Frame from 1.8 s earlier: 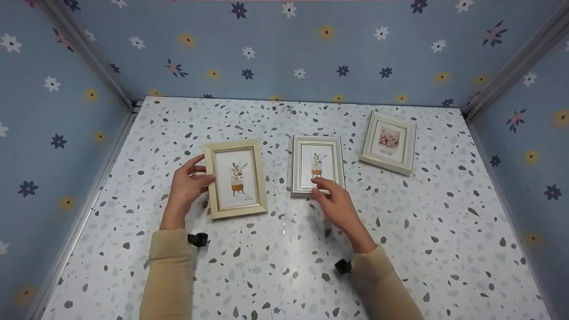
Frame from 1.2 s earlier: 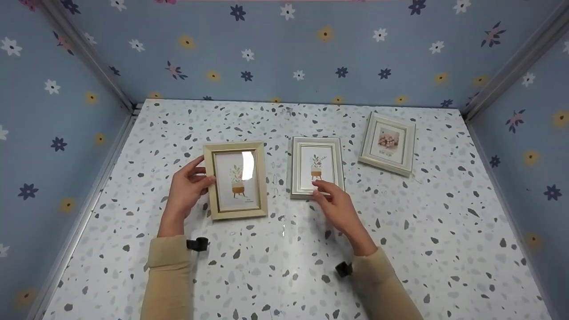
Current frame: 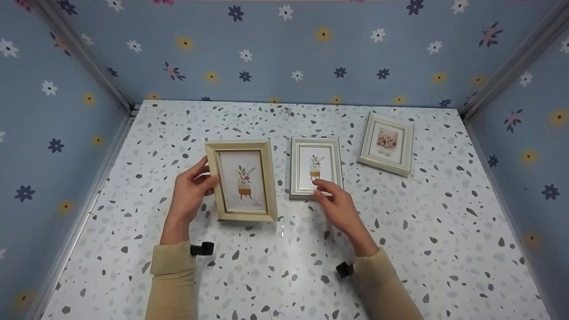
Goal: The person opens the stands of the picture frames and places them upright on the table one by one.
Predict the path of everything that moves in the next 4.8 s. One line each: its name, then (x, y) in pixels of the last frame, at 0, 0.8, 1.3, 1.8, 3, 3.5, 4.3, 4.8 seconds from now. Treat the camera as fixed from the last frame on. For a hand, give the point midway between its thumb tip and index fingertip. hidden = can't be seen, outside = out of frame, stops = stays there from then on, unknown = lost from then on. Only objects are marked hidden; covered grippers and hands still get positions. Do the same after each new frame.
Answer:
beige wooden picture frame: (243, 181) (254, 186) (260, 191) (263, 196) (268, 204) (269, 204) (266, 209) (265, 209)
left hand: (209, 161) (224, 165) (234, 165) (243, 169) (252, 170) (252, 172) (251, 175) (250, 176)
right hand: (307, 183) (303, 183) (296, 186) (287, 193) (269, 206) (269, 207) (276, 207) (279, 205)

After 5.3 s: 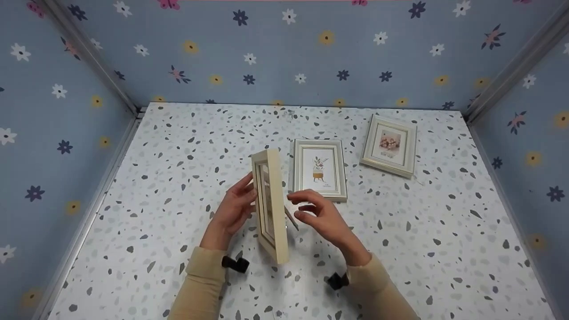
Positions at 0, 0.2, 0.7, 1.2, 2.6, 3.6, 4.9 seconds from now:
beige wooden picture frame: (269, 206) (269, 205) (272, 200) (273, 196) (273, 192) (265, 187) (240, 158)
left hand: (252, 177) (251, 176) (248, 176) (244, 175) (237, 176) (228, 172) (204, 147)
right hand: (284, 201) (288, 198) (301, 191) (301, 188) (298, 182) (290, 176) (263, 146)

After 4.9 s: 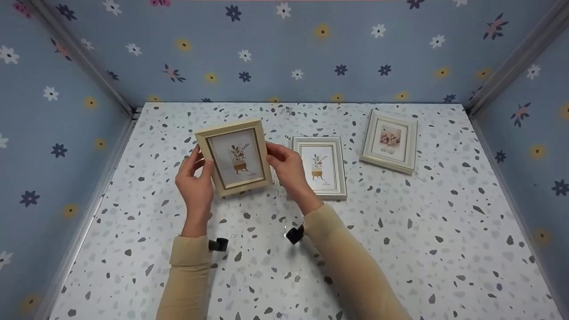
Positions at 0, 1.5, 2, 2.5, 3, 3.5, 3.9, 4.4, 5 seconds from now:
left hand: (199, 148) (194, 149) (196, 149) (210, 149) (236, 153) (257, 156) (271, 158) (279, 160) (284, 163)
right hand: (259, 146) (263, 151) (284, 146) (302, 147) (319, 151) (333, 159) (339, 161) stops

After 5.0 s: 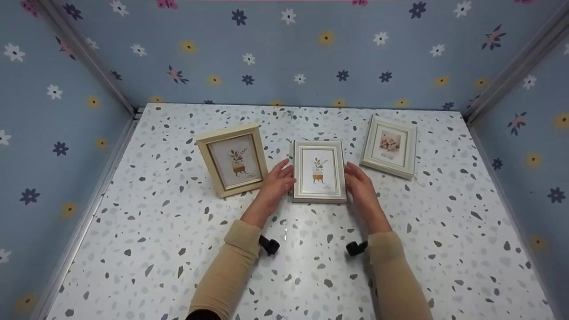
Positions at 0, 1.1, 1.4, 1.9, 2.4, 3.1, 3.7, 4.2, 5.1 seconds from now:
silver-white picture frame with plant print: (319, 171) (318, 168) (320, 167) (321, 165) (321, 166) (322, 169) (317, 172) (316, 174) (309, 181)

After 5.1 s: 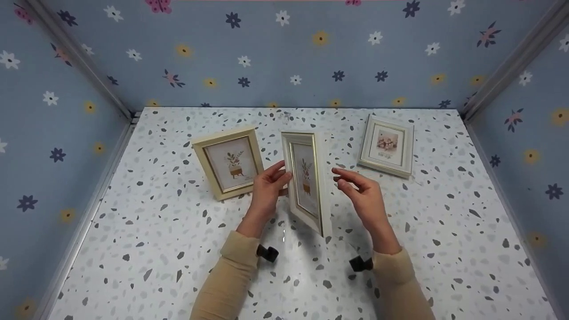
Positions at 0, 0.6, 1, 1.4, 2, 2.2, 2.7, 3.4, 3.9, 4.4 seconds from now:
silver-white picture frame with plant print: (306, 182) (296, 188) (298, 189) (298, 190) (295, 190) (296, 190) (300, 188) (307, 184) (302, 178) (301, 175)
left hand: (283, 163) (284, 164) (285, 164) (285, 164) (281, 166) (280, 167) (279, 167) (277, 166) (271, 165) (267, 165)
right hand: (329, 172) (306, 185) (300, 188) (298, 188) (303, 187) (305, 187) (306, 185) (312, 185) (324, 176) (337, 170)

